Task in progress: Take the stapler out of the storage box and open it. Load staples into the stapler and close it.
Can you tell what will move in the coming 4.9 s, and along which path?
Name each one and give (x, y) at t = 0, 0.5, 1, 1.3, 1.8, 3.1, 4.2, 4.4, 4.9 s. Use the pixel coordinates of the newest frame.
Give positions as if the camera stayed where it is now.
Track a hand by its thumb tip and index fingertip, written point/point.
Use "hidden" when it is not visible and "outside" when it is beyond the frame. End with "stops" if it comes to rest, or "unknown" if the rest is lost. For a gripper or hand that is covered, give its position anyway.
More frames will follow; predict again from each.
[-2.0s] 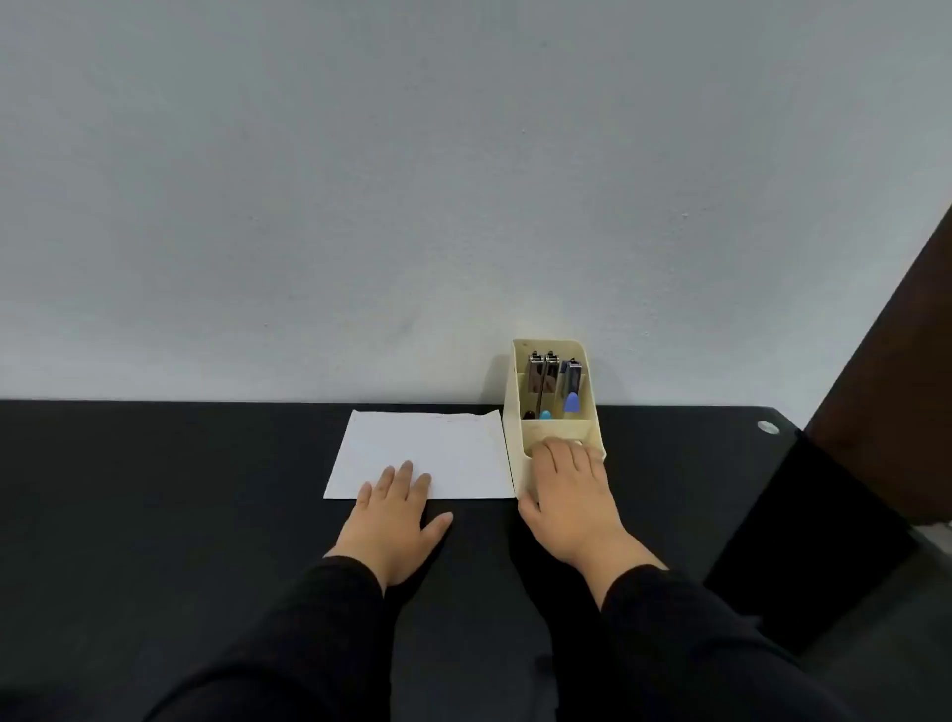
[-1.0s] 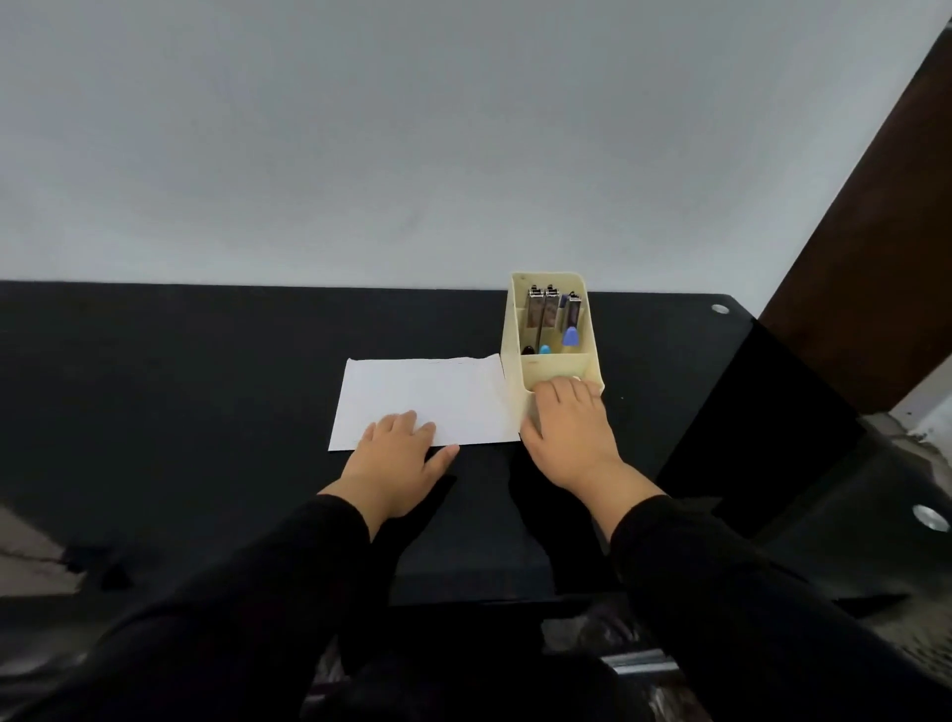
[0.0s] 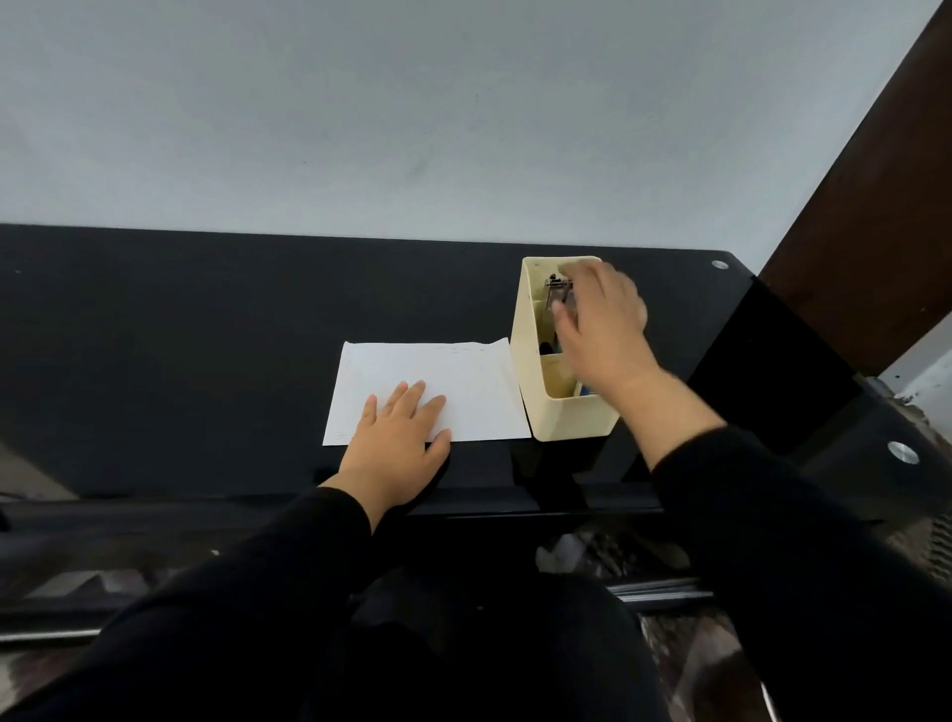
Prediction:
metal stapler with black tip: (553, 310) (549, 306) (446, 362) (426, 399) (411, 394) (440, 400) (428, 406) stops
left hand: (445, 424)/(440, 388) (443, 424)/(435, 384) (453, 422)/(410, 355) (426, 405)/(414, 389) (421, 403)/(420, 393) (399, 409)/(394, 402) (368, 413)/(360, 410) (345, 413)/(354, 413) (367, 411)/(359, 409)
right hand: (560, 302)/(562, 270) (544, 280)/(532, 265) (466, 326)/(475, 321) (448, 378)/(442, 390) (405, 385)/(407, 389) (489, 327)/(480, 340) (358, 404)/(365, 409) (353, 403)/(368, 405) (368, 402)/(382, 401)

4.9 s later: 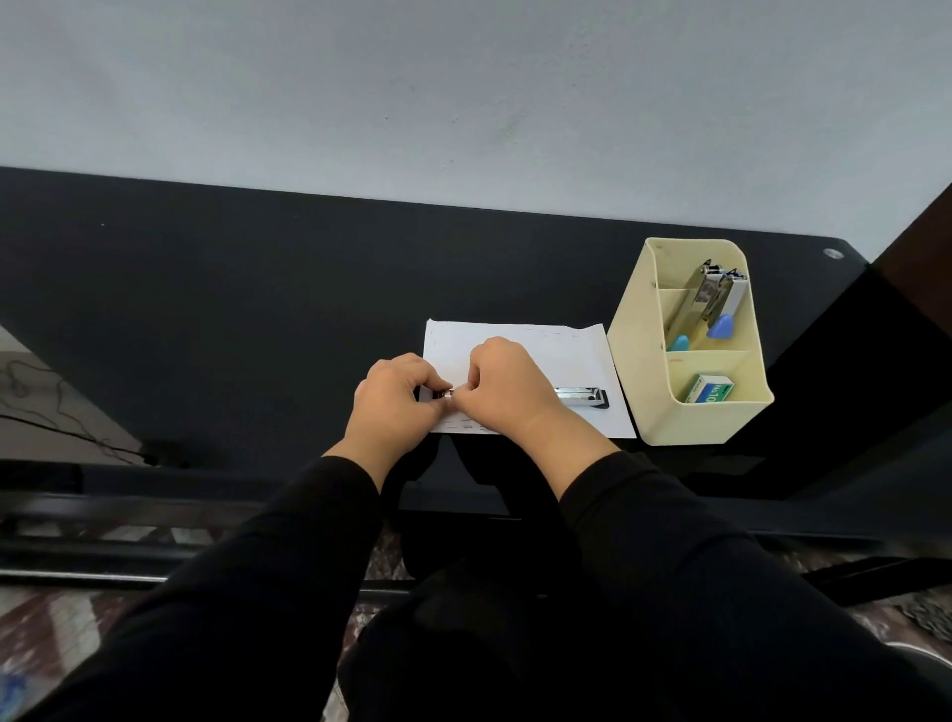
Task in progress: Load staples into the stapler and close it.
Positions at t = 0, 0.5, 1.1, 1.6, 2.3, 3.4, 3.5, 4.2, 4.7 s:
metal stapler with black tip: (524, 396) (525, 397) (505, 394) stops
right hand: (461, 387)/(475, 386) (466, 386)/(476, 387) (512, 378)/(471, 369) (514, 385)/(443, 384) (522, 388)/(486, 394) (518, 369)/(499, 384) (517, 372)/(499, 384) (511, 377)/(502, 392) (521, 374)/(509, 390)

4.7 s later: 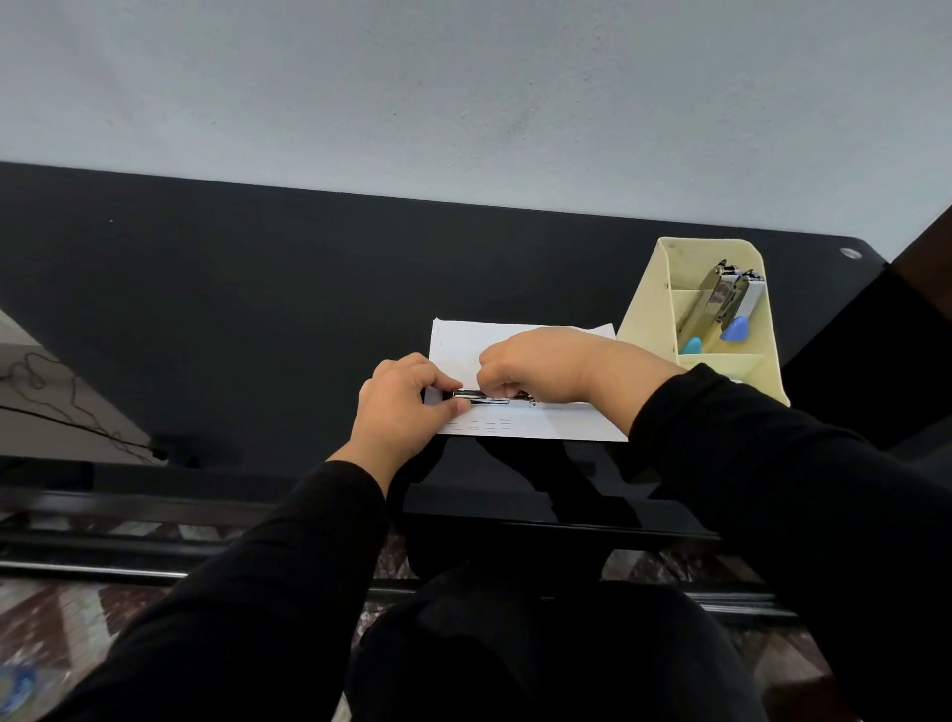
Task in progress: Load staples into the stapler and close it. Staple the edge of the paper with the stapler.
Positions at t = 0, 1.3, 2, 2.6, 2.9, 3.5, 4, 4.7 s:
left hand: (466, 394)/(462, 384) (467, 382)/(458, 360) (737, 440)/(744, 453) outside outside outside outside (507, 415)/(475, 352)
right hand: (528, 375)/(515, 392) (508, 357)/(501, 355) (751, 451)/(754, 446) outside outside outside outside (734, 382)/(717, 372)

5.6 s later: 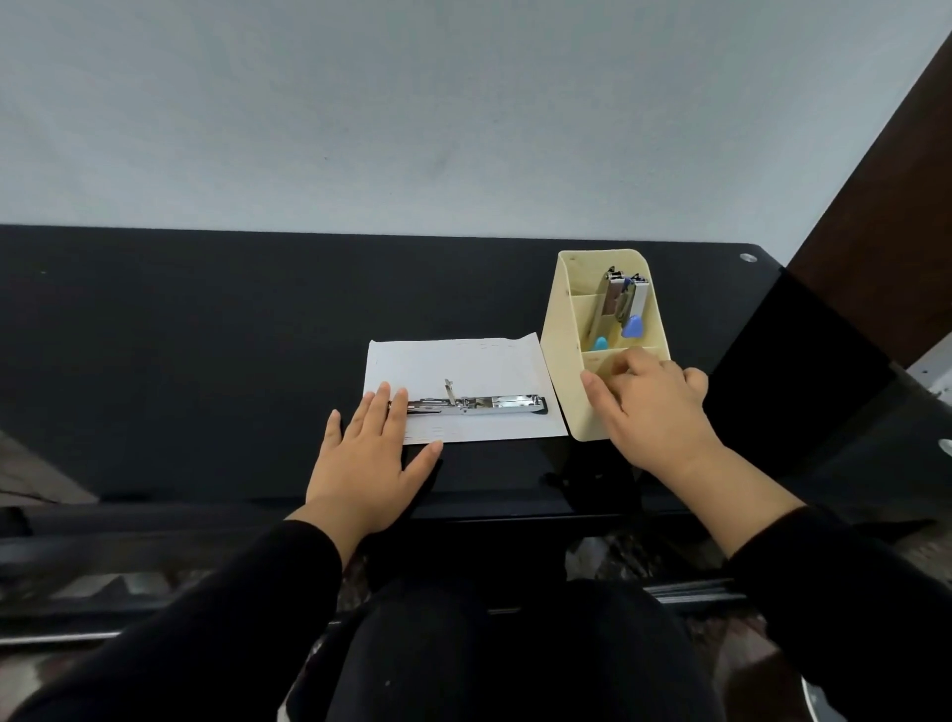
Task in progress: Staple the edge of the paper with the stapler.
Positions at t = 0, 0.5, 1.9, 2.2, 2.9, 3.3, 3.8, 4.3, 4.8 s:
small green and blue staple box: hidden (612, 347) (465, 445) (467, 446) (475, 445) (488, 443) (480, 442) (466, 445) (466, 445)
left hand: (433, 438)/(397, 379) (432, 436)/(398, 378) (440, 457)/(437, 424) (440, 457)/(438, 428) (436, 457)/(437, 431) (436, 456)/(437, 430) (449, 464)/(438, 417) stops
right hand: (589, 369)/(600, 401) (606, 345)/(604, 336) (455, 454)/(453, 416) (457, 453)/(453, 415) (470, 454)/(465, 418) (493, 453)/(488, 417) (467, 436)/(462, 416) (455, 442)/(456, 443) (458, 438)/(462, 440)

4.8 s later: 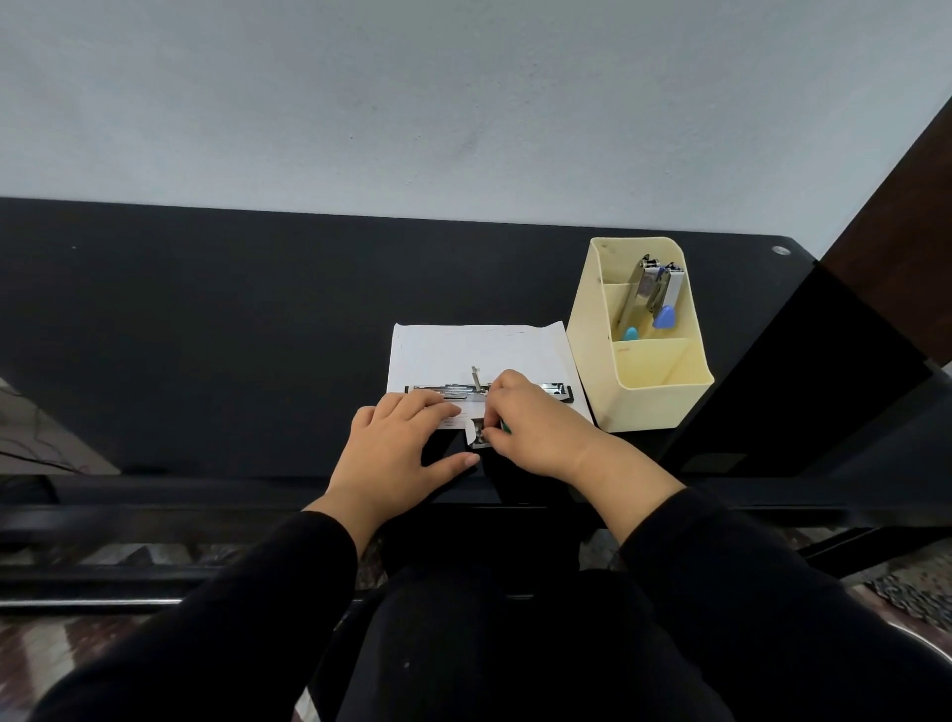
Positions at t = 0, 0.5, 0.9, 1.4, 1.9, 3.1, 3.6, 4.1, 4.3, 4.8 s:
small green and blue staple box: (491, 432) (491, 432) (491, 432) (491, 432) (491, 432) (485, 435) (487, 436) (490, 436) (490, 436) (512, 434)
left hand: (476, 452)/(459, 405) (476, 452)/(459, 404) (477, 451)/(458, 405) (477, 451)/(458, 403) (477, 452)/(458, 406) (475, 451)/(461, 414) (472, 451)/(467, 424) stops
right hand: (483, 425)/(487, 427) (479, 433)/(485, 430) (489, 420)/(490, 425) (499, 417)/(494, 419) (496, 431)/(491, 435) (482, 429)/(483, 429) (486, 432)/(481, 441) (484, 444)/(484, 440) (481, 440)/(484, 437) (505, 397)/(496, 394)

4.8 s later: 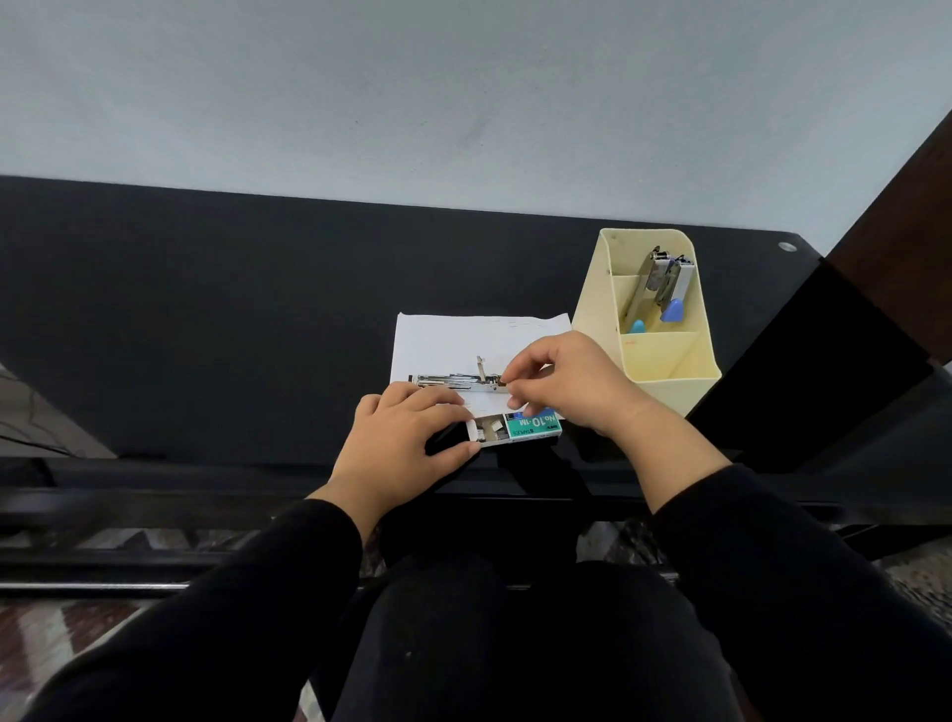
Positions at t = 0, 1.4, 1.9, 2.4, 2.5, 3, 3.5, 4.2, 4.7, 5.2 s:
small green and blue staple box: (518, 426) (517, 429) (504, 431) (499, 433) (500, 433) (561, 376) (655, 367) hidden hidden hidden
short strip of staples: (503, 387) (506, 405) (506, 405) (506, 405) (506, 405) (506, 405) (506, 405) (506, 405) (505, 407) (498, 398)
left hand: (475, 442)/(470, 414) (477, 440)/(476, 412) (476, 440)/(478, 407) (476, 448)/(464, 418) (474, 449)/(466, 425) (479, 442)/(466, 409) (472, 441)/(463, 415) (469, 441)/(463, 417) (474, 444)/(466, 416) (443, 419)/(446, 390)
right hand: (511, 388)/(502, 384) (525, 446)/(511, 412) (493, 444)/(481, 418) (500, 440)/(489, 402) (500, 440)/(489, 412) (562, 387)/(554, 361) (648, 355)/(672, 360) (532, 389)/(523, 384) (505, 402)/(502, 405) (500, 394)/(499, 397)

